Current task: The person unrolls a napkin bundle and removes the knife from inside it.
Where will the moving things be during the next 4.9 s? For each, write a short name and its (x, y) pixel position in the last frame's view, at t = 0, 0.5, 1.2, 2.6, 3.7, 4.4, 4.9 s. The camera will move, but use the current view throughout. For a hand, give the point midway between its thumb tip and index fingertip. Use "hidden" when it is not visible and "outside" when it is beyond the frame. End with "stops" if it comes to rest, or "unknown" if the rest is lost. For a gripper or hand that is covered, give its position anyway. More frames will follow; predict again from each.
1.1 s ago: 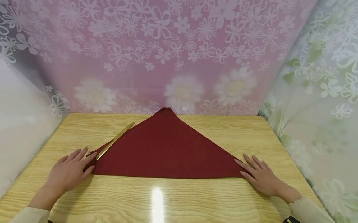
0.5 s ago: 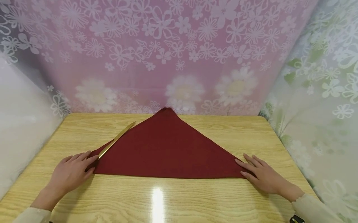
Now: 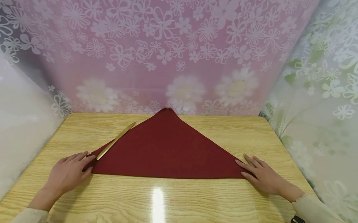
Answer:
left hand: (98, 162) (87, 163) (87, 166) (81, 166) (113, 150) stops

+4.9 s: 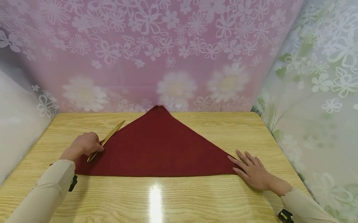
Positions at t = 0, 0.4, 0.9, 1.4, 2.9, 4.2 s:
gold table knife: (106, 140) (105, 140) (129, 127) (164, 122) (197, 125) hidden
left hand: (105, 151) (104, 149) (124, 138) (158, 125) (196, 121) unknown

